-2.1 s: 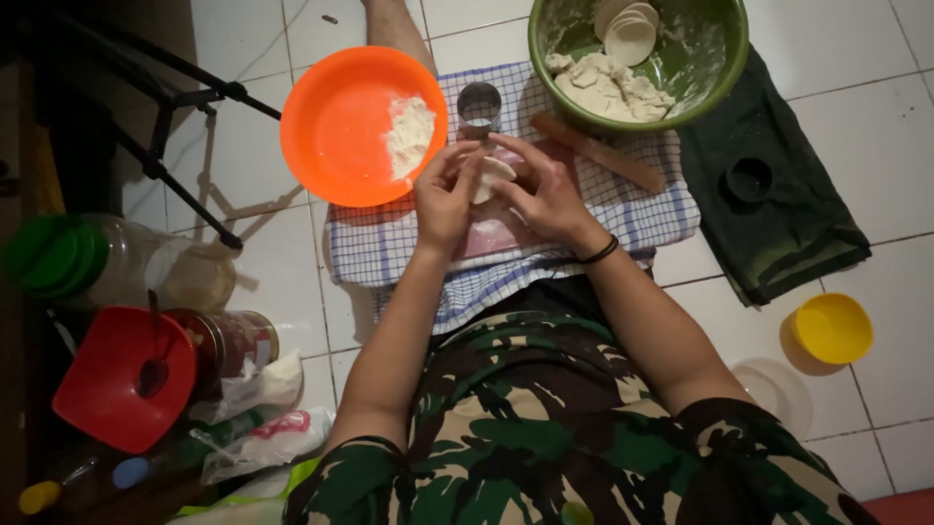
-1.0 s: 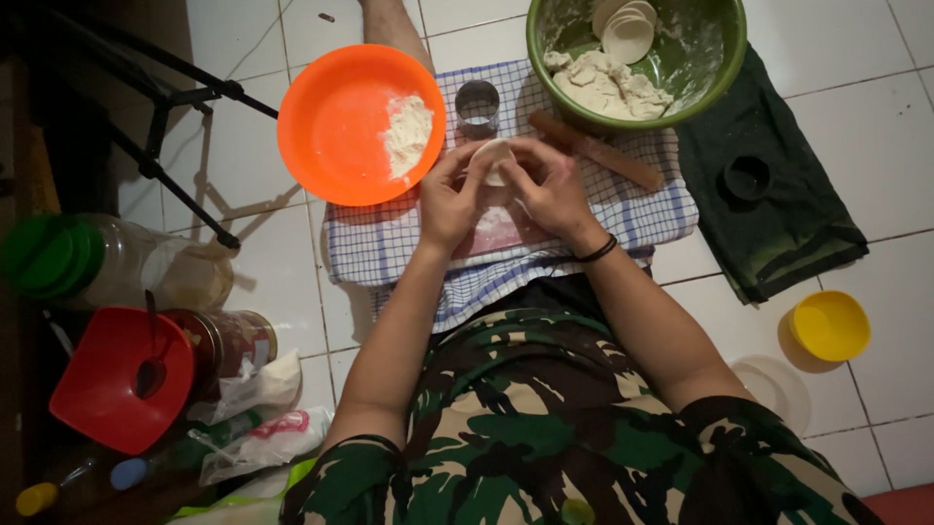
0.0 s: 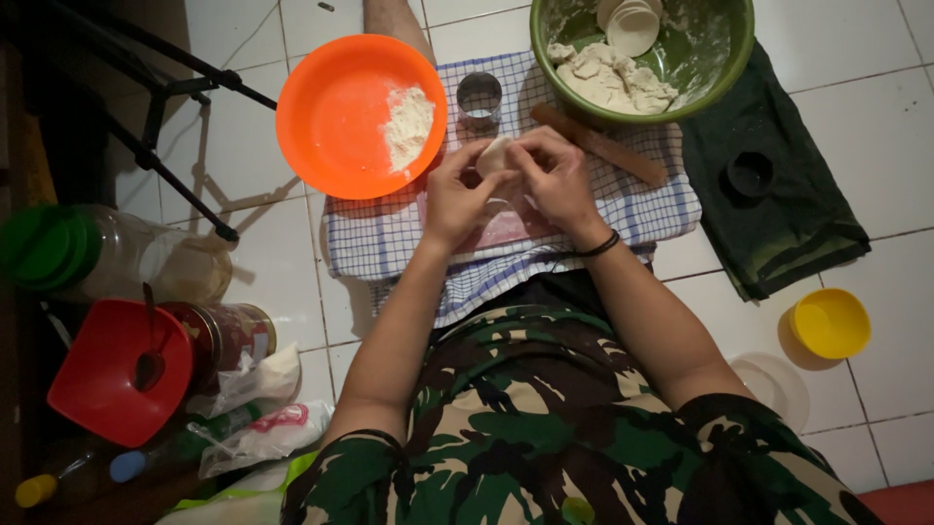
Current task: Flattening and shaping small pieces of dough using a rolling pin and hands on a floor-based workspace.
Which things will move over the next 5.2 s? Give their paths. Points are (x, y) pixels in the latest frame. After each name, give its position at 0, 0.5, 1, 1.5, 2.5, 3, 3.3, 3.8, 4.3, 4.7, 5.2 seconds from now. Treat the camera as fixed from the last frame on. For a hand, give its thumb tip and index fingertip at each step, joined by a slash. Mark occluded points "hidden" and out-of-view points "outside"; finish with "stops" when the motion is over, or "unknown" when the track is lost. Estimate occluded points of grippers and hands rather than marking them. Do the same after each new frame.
left hand: (517, 174)/(496, 142) (506, 172)/(500, 147) (489, 156)/(478, 132) (473, 142)/(475, 135) (472, 148)/(474, 139) (476, 149)/(478, 135) (477, 147)/(484, 145) (480, 145)/(490, 153) (475, 143)/(479, 138) (483, 154)/(482, 146) (480, 144)/(477, 137)
right hand: (508, 149)/(506, 151) (504, 155)/(503, 156) (497, 165)/(500, 125) (510, 151)/(516, 118) (513, 146)/(517, 120) (511, 152)/(511, 130) (503, 152)/(508, 136) (492, 167)/(500, 111) (485, 172)/(489, 138) (491, 160)/(493, 157) (499, 152)/(503, 134)

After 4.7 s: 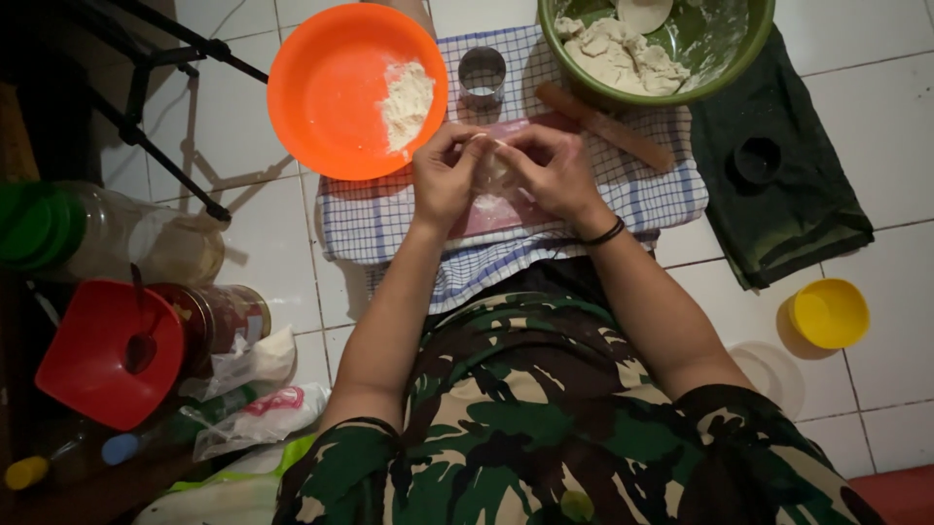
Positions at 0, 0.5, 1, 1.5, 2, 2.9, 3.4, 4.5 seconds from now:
small flat piece of dough: (489, 149) (497, 132) (498, 128) (505, 121) (505, 129) (497, 168) (505, 165) (506, 168)
wooden rolling pin: (606, 127) (606, 127) (606, 127) (606, 127) (606, 127) (606, 127) (606, 127) (539, 152)
left hand: (489, 139)/(488, 130) (485, 128)/(482, 120) (493, 145)/(481, 122) (496, 145)/(476, 110) (488, 140)/(467, 99) (495, 150)/(496, 132) (518, 210)/(523, 172) (480, 155)/(480, 125)
right hand: (496, 145)/(499, 142) (505, 137)/(510, 118) (503, 143)/(512, 118) (504, 145)/(518, 106) (502, 160)/(511, 125) (512, 160)/(517, 153) (625, 164)/(643, 148) (587, 165)/(571, 147)

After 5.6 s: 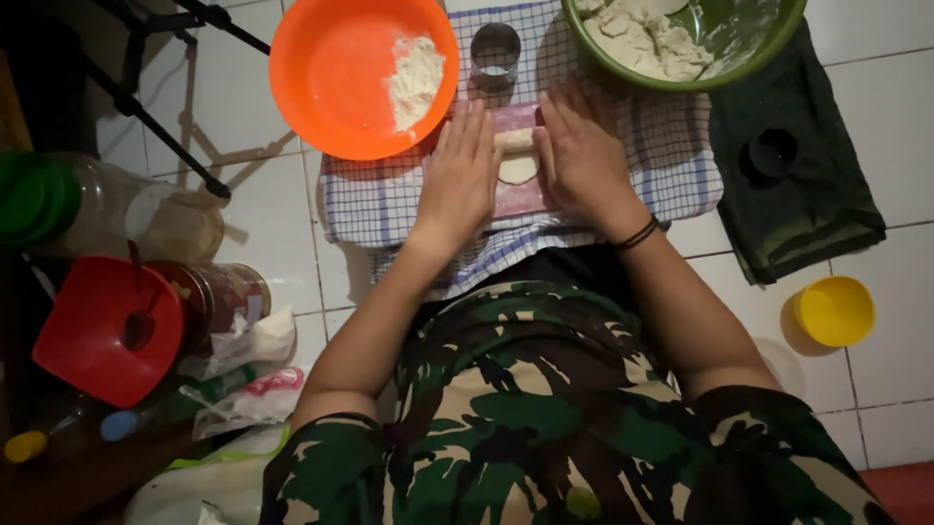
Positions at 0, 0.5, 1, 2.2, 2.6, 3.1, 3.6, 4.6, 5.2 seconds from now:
wooden rolling pin: (522, 140) (523, 155) (526, 166) (525, 137) (523, 148) (531, 160) stops
left hand: (499, 156)/(486, 114) (505, 193)/(488, 151) (510, 200)/(501, 162) (512, 156)/(486, 113) (535, 188)/(508, 118) (519, 196)/(523, 123) (519, 210)/(497, 157) (439, 150)/(439, 102) (407, 145)/(409, 121)
right hand: (538, 132)/(544, 96) (544, 174)/(549, 129) (548, 177)/(548, 137) (543, 127)/(545, 97) (548, 161)/(546, 136) (546, 174)/(542, 146) (540, 184)/(550, 138) (543, 166)/(541, 128) (542, 171)/(535, 136)

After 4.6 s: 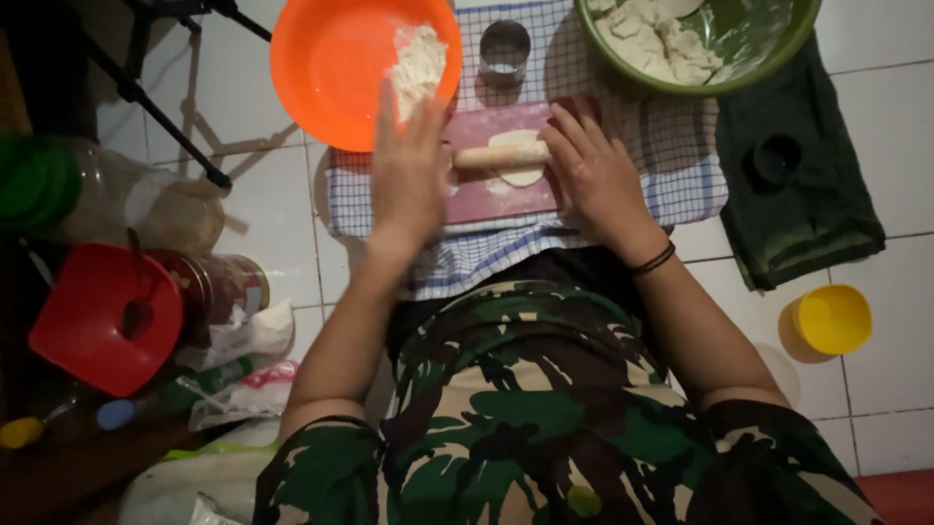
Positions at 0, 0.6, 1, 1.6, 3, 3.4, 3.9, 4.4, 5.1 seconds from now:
wooden rolling pin: (528, 153) (528, 156) (528, 154) (527, 130) (526, 136) (531, 157) stops
left hand: (442, 147)/(443, 97) (409, 140)/(412, 116) (510, 190)/(501, 143) (509, 136)/(498, 100) (507, 139)/(493, 106) (512, 183)/(501, 146) (520, 195)/(504, 158) (512, 181)/(497, 145) (517, 180)/(500, 143)
right hand: (546, 165)/(545, 127) (545, 170)/(539, 134) (540, 178)/(542, 141) (543, 136)/(539, 99) (536, 134)/(540, 100) (548, 179)/(548, 141) (538, 191)/(543, 149) (542, 175)/(547, 135) (548, 177)/(549, 139)

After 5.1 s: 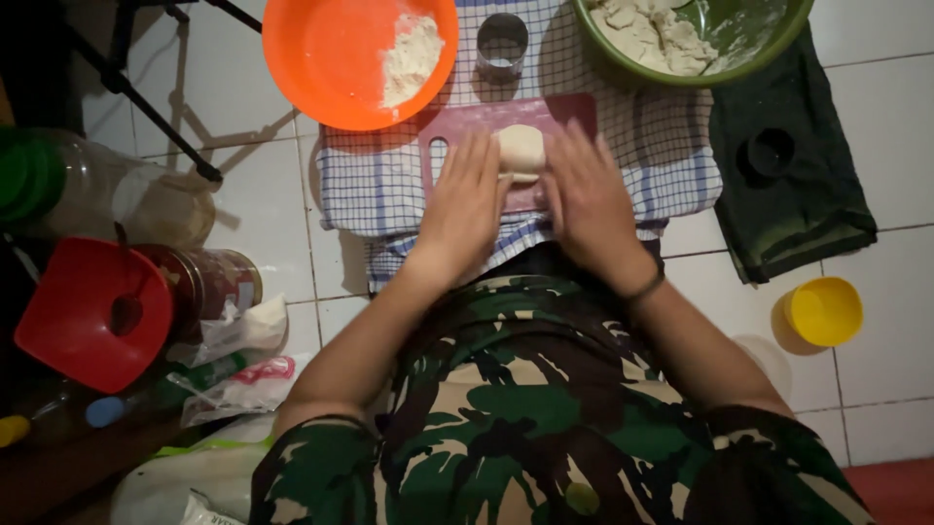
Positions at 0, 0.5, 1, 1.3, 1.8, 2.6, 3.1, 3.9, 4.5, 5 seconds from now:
small flat piece of dough: (520, 153) (520, 153) (520, 153) (520, 153) (540, 158) (533, 169) (529, 168) (529, 153) stops
wooden rolling pin: (527, 162) (527, 170) (526, 145) (562, 130) (581, 121) (583, 121) (579, 117) (531, 154) (531, 132) (533, 164)
left hand: (512, 178)/(495, 141) (514, 209)/(494, 168) (509, 155)/(498, 115) (495, 177)/(476, 137) (539, 194)/(529, 136) (534, 197)/(529, 147) (541, 195)/(530, 136) (499, 155)/(499, 112) (512, 134)/(497, 82) (517, 188)/(508, 139)
right hand: (542, 175)/(543, 137) (544, 205)/(544, 165) (539, 159)/(535, 129) (583, 147)/(586, 130) (602, 146)/(609, 125) (603, 148)/(611, 128) (599, 146)/(607, 124) (540, 169)/(540, 144) (552, 121)/(557, 99) (552, 181)/(561, 137)

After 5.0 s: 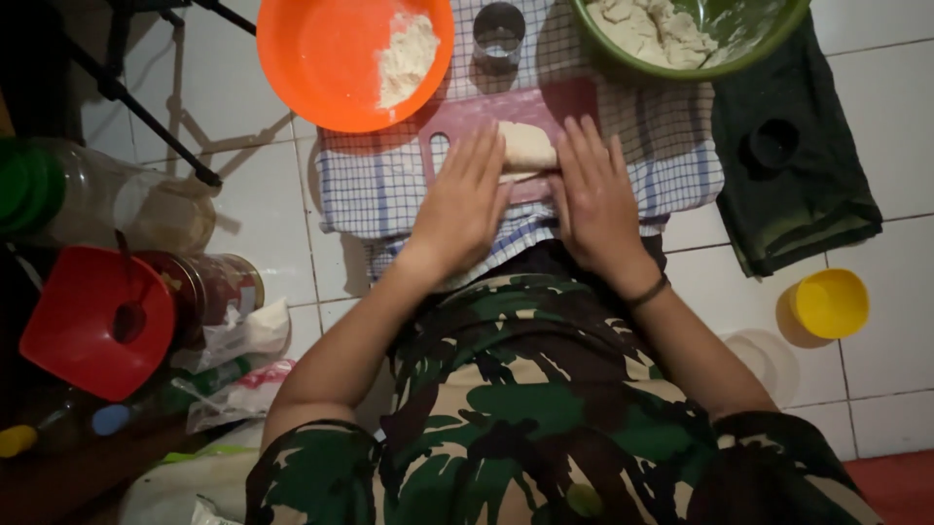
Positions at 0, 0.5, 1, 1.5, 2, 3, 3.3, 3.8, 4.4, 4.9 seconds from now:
wooden rolling pin: (530, 160) (536, 161) (532, 141) (532, 150) (535, 167) (530, 142) (533, 143) (536, 148) (526, 156) (528, 158)
left hand: (514, 185)/(503, 136) (512, 198)/(506, 155) (508, 159)/(497, 114) (514, 171)/(502, 125) (524, 212)/(504, 162) (517, 161)/(492, 107) (520, 148)/(494, 98) (527, 193)/(495, 136) (522, 203)/(491, 146) (516, 193)/(495, 144)
right hand: (549, 178)/(557, 133) (558, 188)/(560, 139) (553, 140)/(558, 103) (551, 152)/(555, 110) (552, 197)/(557, 150) (551, 149)/(563, 100) (552, 146)/(556, 103) (550, 165)/(553, 120) (544, 180)/(548, 132) (541, 180)/(543, 132)

